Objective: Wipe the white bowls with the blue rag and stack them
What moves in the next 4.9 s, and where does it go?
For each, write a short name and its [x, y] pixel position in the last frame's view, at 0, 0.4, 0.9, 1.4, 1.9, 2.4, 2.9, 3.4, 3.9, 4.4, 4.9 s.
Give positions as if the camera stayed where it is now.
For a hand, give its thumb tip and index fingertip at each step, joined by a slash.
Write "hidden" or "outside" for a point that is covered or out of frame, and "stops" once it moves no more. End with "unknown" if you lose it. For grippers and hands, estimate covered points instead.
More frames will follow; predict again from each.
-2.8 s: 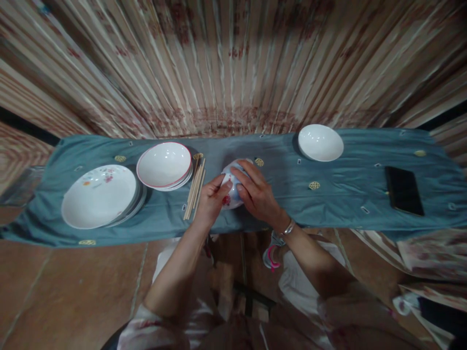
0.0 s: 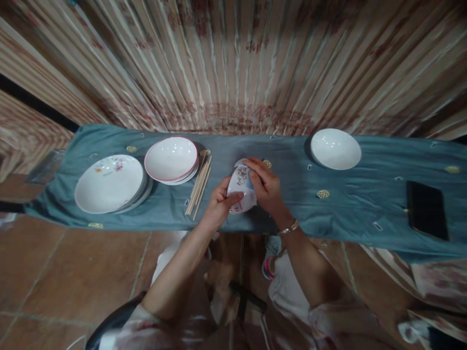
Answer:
white bowl with red flower pattern: [242, 189] [236, 196] [236, 196] [241, 195] [244, 196] [245, 195] [241, 200] [239, 196] [243, 195] [246, 194] [250, 190]
light blue rag: [249, 177] [245, 178] [242, 179] [257, 182] [258, 182] [254, 179] [248, 183] [246, 175] [250, 182] [262, 182] [264, 178]
left hand: [248, 195]/[242, 184] [242, 200]/[239, 188] [239, 192]/[239, 186] [242, 198]/[240, 191] [246, 207]/[247, 188] [249, 208]/[249, 183] [249, 197]/[246, 185] [251, 195]/[241, 194] [251, 197]/[248, 186] [251, 198]/[250, 187] [255, 203]/[253, 186]
right hand: [251, 172]/[240, 165] [243, 189]/[231, 176] [245, 182]/[233, 173] [253, 174]/[244, 173] [253, 176]/[243, 177] [254, 174]/[244, 169] [250, 185]/[238, 175] [247, 190]/[233, 180] [253, 178]/[241, 170] [257, 174]/[249, 172] [262, 170]/[255, 168]

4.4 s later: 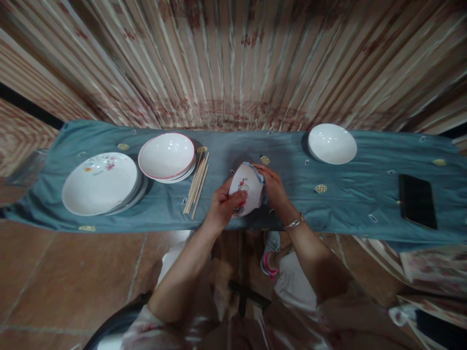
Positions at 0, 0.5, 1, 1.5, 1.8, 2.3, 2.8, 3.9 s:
light blue rag: [260, 178] [263, 174] [255, 174] [249, 168] [251, 176] [258, 178] [260, 175] [251, 174]
left hand: [252, 193]/[250, 183] [256, 199]/[253, 182] [254, 196]/[250, 181] [246, 183]/[244, 183] [244, 180]/[244, 179] [243, 180]/[242, 179] [246, 185]/[244, 179] [244, 180]/[243, 177]
right hand: [255, 170]/[248, 168] [261, 166]/[254, 164] [256, 169]/[245, 163] [246, 181]/[233, 171] [252, 171]/[241, 164] [255, 169]/[246, 168] [258, 166]/[249, 165] [250, 169]/[240, 165]

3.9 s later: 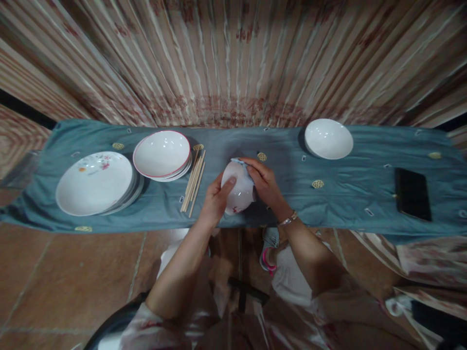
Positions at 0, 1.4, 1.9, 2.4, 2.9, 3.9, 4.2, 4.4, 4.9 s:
white bowl with red flower pattern: [237, 188] [246, 182] [242, 186] [241, 190] [242, 187] [243, 184] [244, 182] [244, 183] [242, 191]
light blue rag: [247, 171] [257, 171] [260, 185] [252, 174] [252, 171] [251, 170] [256, 170] [255, 170] [249, 173]
left hand: [240, 177]/[239, 174] [252, 199]/[244, 182] [250, 201]/[244, 176] [242, 179]/[242, 174] [248, 194]/[242, 181] [249, 196]/[241, 182] [249, 198]/[241, 182] [250, 200]/[242, 182] [243, 184]/[245, 180]
right hand: [246, 166]/[236, 162] [253, 161]/[244, 161] [251, 165]/[243, 169] [246, 169]/[238, 170] [251, 164]/[241, 163] [250, 165]/[240, 159] [252, 161]/[243, 161] [252, 161]/[244, 161] [247, 166]/[237, 166]

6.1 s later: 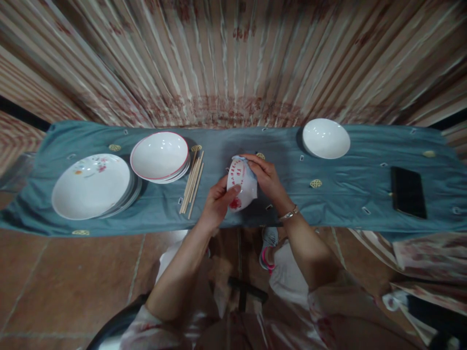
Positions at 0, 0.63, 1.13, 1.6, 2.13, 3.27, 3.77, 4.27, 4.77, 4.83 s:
white bowl with red flower pattern: [241, 184] [239, 183] [237, 185] [234, 184] [230, 183] [225, 179] [227, 176] [233, 182] [239, 188] [239, 188]
light blue rag: [249, 169] [256, 178] [255, 180] [253, 186] [249, 191] [242, 187] [236, 176] [236, 164] [240, 163] [241, 164]
left hand: [245, 186]/[245, 181] [240, 183]/[241, 181] [238, 182]/[238, 179] [236, 180]/[235, 175] [229, 176]/[228, 170] [222, 169]/[225, 169] [211, 166]/[229, 170] unknown
right hand: [246, 161]/[237, 160] [250, 160]/[239, 164] [253, 159]/[240, 168] [256, 165]/[243, 174] [253, 177]/[241, 176] [239, 212]/[225, 196] [231, 206]/[218, 186] [238, 186]/[220, 171] [242, 170]/[226, 159] [243, 168]/[227, 158]

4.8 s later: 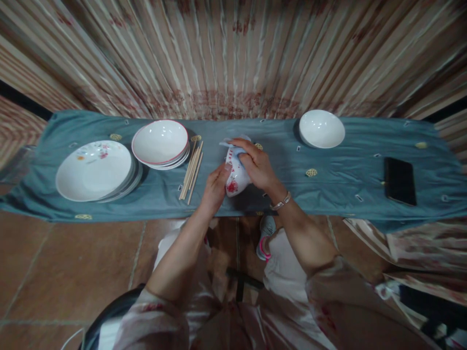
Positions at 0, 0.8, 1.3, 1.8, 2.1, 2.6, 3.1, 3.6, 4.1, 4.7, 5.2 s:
white bowl with red flower pattern: [236, 172] [235, 169] [231, 169] [225, 166] [222, 161] [218, 157] [220, 156] [224, 162] [226, 163] [225, 162] [222, 162]
light blue rag: [238, 150] [250, 159] [250, 166] [245, 177] [242, 185] [235, 188] [234, 181] [237, 162] [237, 154] [246, 163] [243, 171]
left hand: [231, 164]/[238, 167] [230, 162]/[234, 169] [224, 158]/[228, 165] [215, 153]/[219, 156] [213, 151]/[217, 152] [213, 150]/[218, 150] [215, 152]/[219, 153] [219, 154]/[224, 157] [223, 157]/[227, 160] [218, 156]/[223, 159] [210, 156]/[215, 151]
right hand: [240, 154]/[225, 145] [244, 146]/[235, 150] [246, 148]/[244, 160] unknown

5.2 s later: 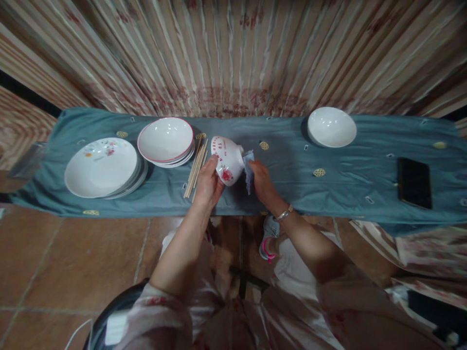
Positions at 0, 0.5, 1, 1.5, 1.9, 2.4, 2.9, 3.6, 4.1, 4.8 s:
light blue rag: [249, 170] [242, 174] [235, 177] [233, 172] [233, 159] [241, 148] [250, 164] [243, 156] [245, 164] [245, 162]
left hand: [215, 154]/[221, 149] [214, 150]/[221, 148] [214, 148]/[220, 147] [216, 149]/[221, 150] [221, 151]/[225, 150] [228, 153]/[232, 154] [223, 152]/[228, 154] [218, 151]/[222, 151] stops
right hand: [249, 160]/[244, 168] [237, 176]/[238, 162] [226, 191]/[240, 165] [220, 197]/[223, 169] [226, 176]/[223, 154] [241, 151]/[235, 143] [250, 149]/[248, 162] [246, 163]/[238, 151] [248, 165]/[239, 161] [247, 161]/[236, 152]

